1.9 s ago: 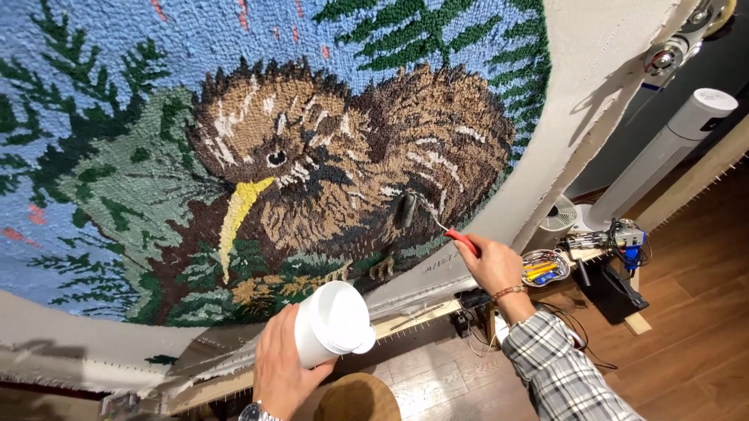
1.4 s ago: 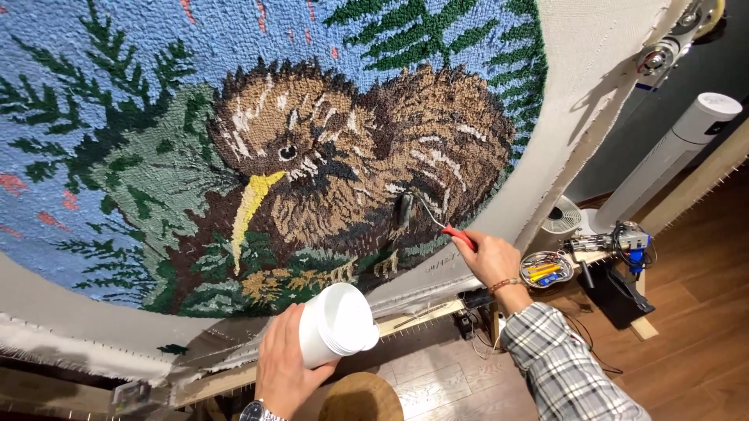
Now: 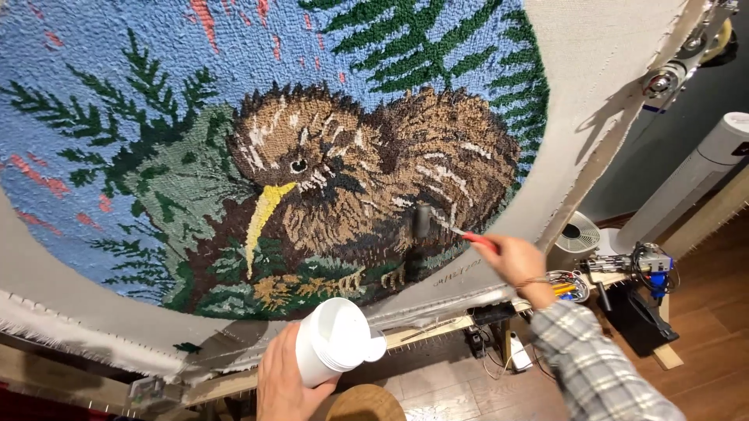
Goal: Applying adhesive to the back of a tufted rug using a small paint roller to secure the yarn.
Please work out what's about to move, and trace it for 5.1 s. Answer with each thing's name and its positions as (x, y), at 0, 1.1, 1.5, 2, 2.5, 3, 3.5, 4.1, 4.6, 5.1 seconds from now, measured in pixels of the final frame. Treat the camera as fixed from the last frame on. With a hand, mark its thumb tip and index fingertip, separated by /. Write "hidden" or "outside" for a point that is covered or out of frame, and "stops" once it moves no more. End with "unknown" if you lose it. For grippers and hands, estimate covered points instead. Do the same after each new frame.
small paint roller with red handle: (467, 236) (287, 275) (223, 289) (346, 269) (263, 274) (385, 271) (294, 257) (430, 256) (350, 232) (365, 254)
white plastic adhesive tub: (331, 341) (261, 404) outside (237, 385) (242, 382) (253, 375) (262, 377) (286, 365) (278, 378) (283, 368)
left hand: (336, 379)/(295, 324) outside/(212, 406) outside outside/(193, 387) (254, 420)/(199, 381) (263, 415)/(211, 374) (272, 418)/(221, 374) (295, 400)/(248, 357) outside/(236, 374) (290, 410)/(242, 363)
right hand: (471, 245)/(475, 247) (296, 280)/(312, 281) (234, 295)/(251, 291) (351, 278)/(368, 283) (267, 283)/(281, 288) (388, 283)/(396, 285) (295, 266)/(308, 272) (431, 268)/(441, 273) (352, 243)/(358, 251) (366, 265)/(367, 282)

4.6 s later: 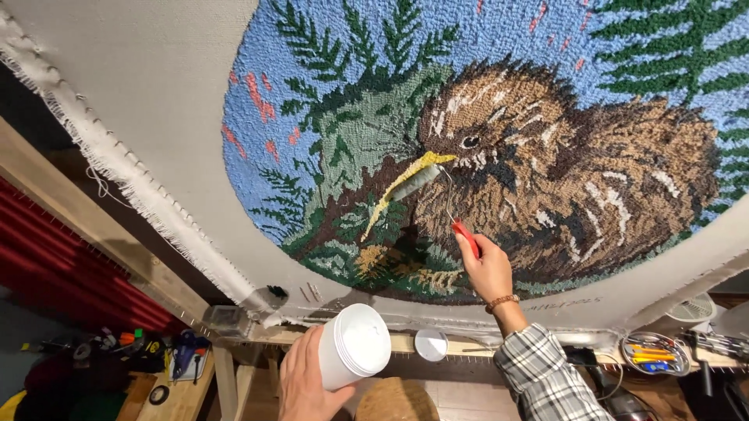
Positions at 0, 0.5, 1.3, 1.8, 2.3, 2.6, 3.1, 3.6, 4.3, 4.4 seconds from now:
small paint roller with red handle: (459, 227) (463, 253) (427, 216) (437, 245) (394, 196) (406, 244) (397, 206) (394, 174) (416, 226) (422, 180)
white plastic adhesive tub: (353, 346) (361, 338) (364, 345) (362, 351) (341, 337) (323, 333) (319, 321) (319, 319) (324, 316) (325, 315)
left hand: (350, 389)/(318, 329) (358, 380)/(328, 321) (365, 388)/(328, 331) (365, 395)/(325, 338) (341, 380)/(303, 323) (323, 372)/(287, 317) (318, 357)/(284, 302) (319, 354)/(286, 299) (318, 352)/(294, 294) (318, 351)/(294, 293)
right hand: (460, 238)/(459, 249) (462, 265)/(457, 282) (424, 225)/(415, 242) (436, 255)/(431, 269) (395, 207)/(400, 222) (403, 255)/(403, 276) (395, 217)/(393, 233) (389, 186)/(380, 207) (412, 237)/(402, 259) (417, 192)/(403, 216)

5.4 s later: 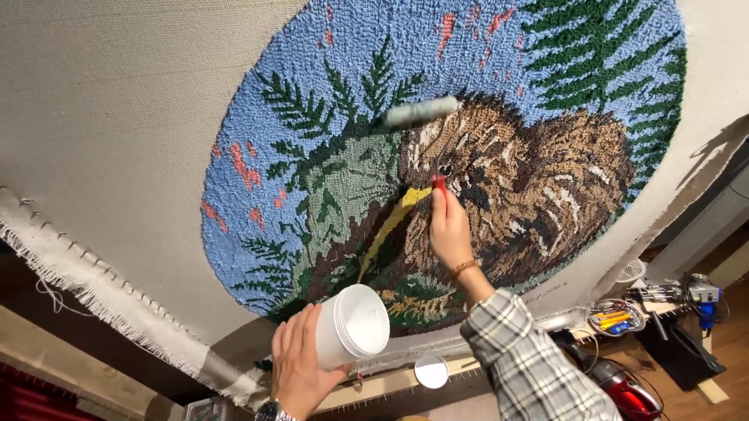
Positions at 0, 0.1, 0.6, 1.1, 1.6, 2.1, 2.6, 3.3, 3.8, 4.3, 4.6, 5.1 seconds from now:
small paint roller with red handle: (439, 181) (443, 183) (446, 231) (496, 203) (506, 157) (527, 182) (540, 228) (539, 220) (565, 168) (579, 192) (590, 197) (605, 175)
white plastic adhesive tub: (351, 326) (352, 320) (354, 305) (360, 306) (375, 304) (386, 304) (403, 302) (415, 298) (412, 299) (427, 301) (434, 303) (437, 304)
left hand: (352, 367)/(316, 307) (354, 357)/(317, 301) (360, 340)/(320, 288) (365, 337)/(327, 286) (380, 337)/(342, 285) (392, 337)/(353, 286) (410, 336)/(370, 285) (424, 332)/(382, 280) (419, 333)/(379, 281) (432, 336)/(395, 284) (440, 337)/(401, 284) (443, 340)/(406, 286)
right hand: (436, 194)/(424, 206) (440, 195)/(428, 207) (445, 242)/(432, 250) (497, 216)/(489, 222) (509, 167)/(511, 185) (528, 191)/(526, 198) (543, 238)/(537, 248) (542, 229)/(532, 237) (564, 174)/(550, 173) (579, 200)/(570, 215) (592, 202)/(582, 212) (604, 177)/(579, 202)

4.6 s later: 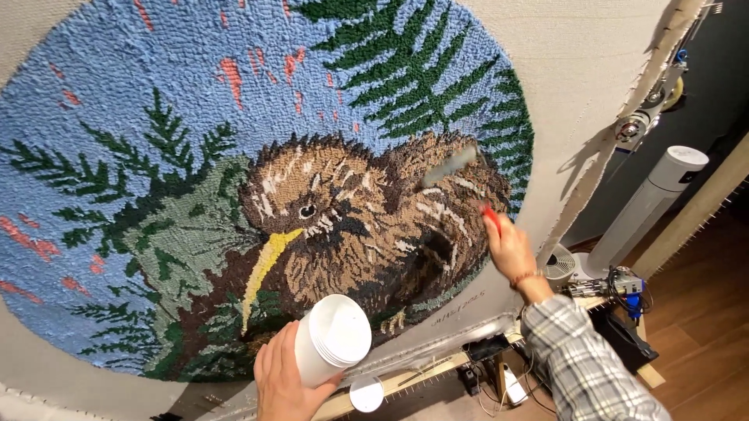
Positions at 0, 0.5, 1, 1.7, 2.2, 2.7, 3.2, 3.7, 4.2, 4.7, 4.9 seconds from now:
small paint roller with red handle: (488, 213) (492, 194) (467, 285) (461, 297) (482, 239) (468, 312) (471, 292) (455, 282) (506, 272) (449, 279) (496, 262)
white plastic adhesive tub: (331, 339) (334, 340) (342, 340) (343, 346) (339, 350) (338, 347) (343, 349) (350, 351) (361, 347) (362, 352) (366, 352)
left hand: (340, 375)/(293, 324) (342, 377)/(297, 326) (351, 378)/(306, 324) (353, 383)/(308, 331) (348, 387)/(304, 337) (350, 384)/(304, 334) (353, 385)/(310, 335) (360, 387)/(317, 336) (370, 384)/(327, 332) (371, 392)/(329, 338) (376, 387)/(334, 337)
right hand: (488, 219)/(484, 227) (492, 195)/(471, 221) (466, 292)/(460, 315) (461, 301)/(455, 330) (480, 246)/(471, 267) (469, 321)/(472, 330) (474, 301)/(480, 309) (456, 289)/(463, 302) (507, 278)/(527, 288) (446, 284)/(465, 292) (496, 267)/(515, 276)

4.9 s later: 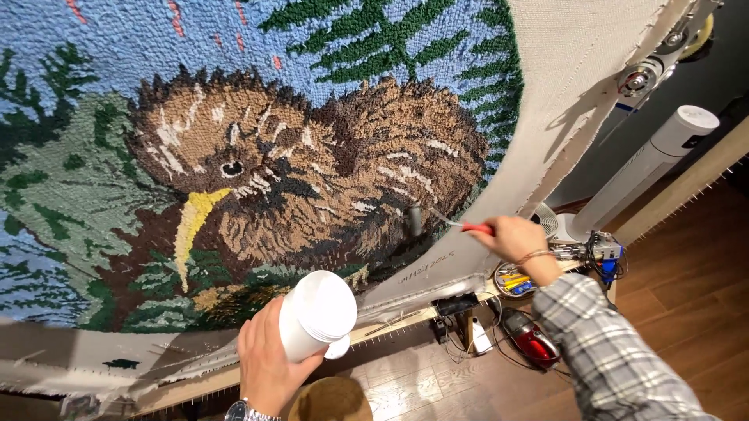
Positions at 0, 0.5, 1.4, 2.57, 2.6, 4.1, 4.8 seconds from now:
small paint roller with red handle: (467, 227) (386, 254) (412, 263) (364, 263) (354, 265) (402, 274) (404, 268)
white plastic adhesive tub: (317, 315) (302, 330) (282, 327) (251, 355) (249, 356) (254, 340) (288, 327)
left hand: (325, 349)/(283, 300) (312, 366)/(264, 318) (294, 363)/(247, 315) (262, 389)/(209, 345) (261, 391)/(207, 346) (262, 376)/(218, 327) (299, 362)/(252, 316)
right hand: (466, 233)/(485, 241) (382, 259)/(402, 266) (408, 269)/(416, 278) (361, 268)/(381, 281) (349, 269)/(370, 282) (398, 280)/(415, 290) (400, 274)/(417, 280)

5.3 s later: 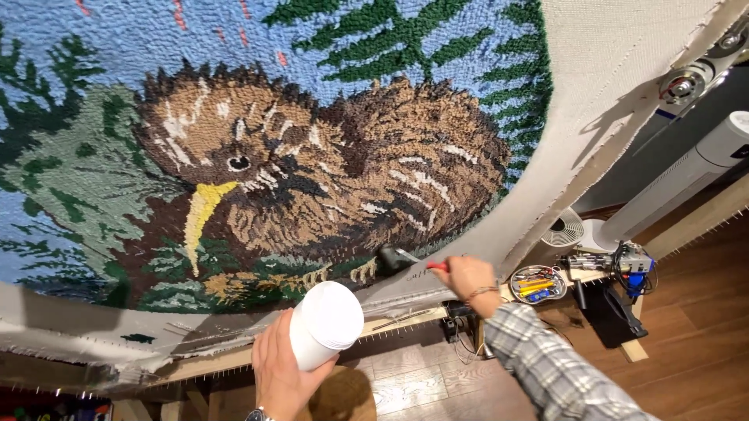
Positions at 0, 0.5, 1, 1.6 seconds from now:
small paint roller with red handle: (431, 265) (497, 244) (506, 226) (531, 261)
white plastic adhesive tub: (324, 324) (339, 318) (348, 315) (361, 310)
left hand: (335, 359)/(291, 312) (349, 354)/(306, 306) (358, 351)/(315, 302) (370, 343)/(331, 294)
right hand: (427, 271)/(450, 278) (495, 249)/(524, 258) (505, 231)/(536, 233) (532, 269)/(527, 285)

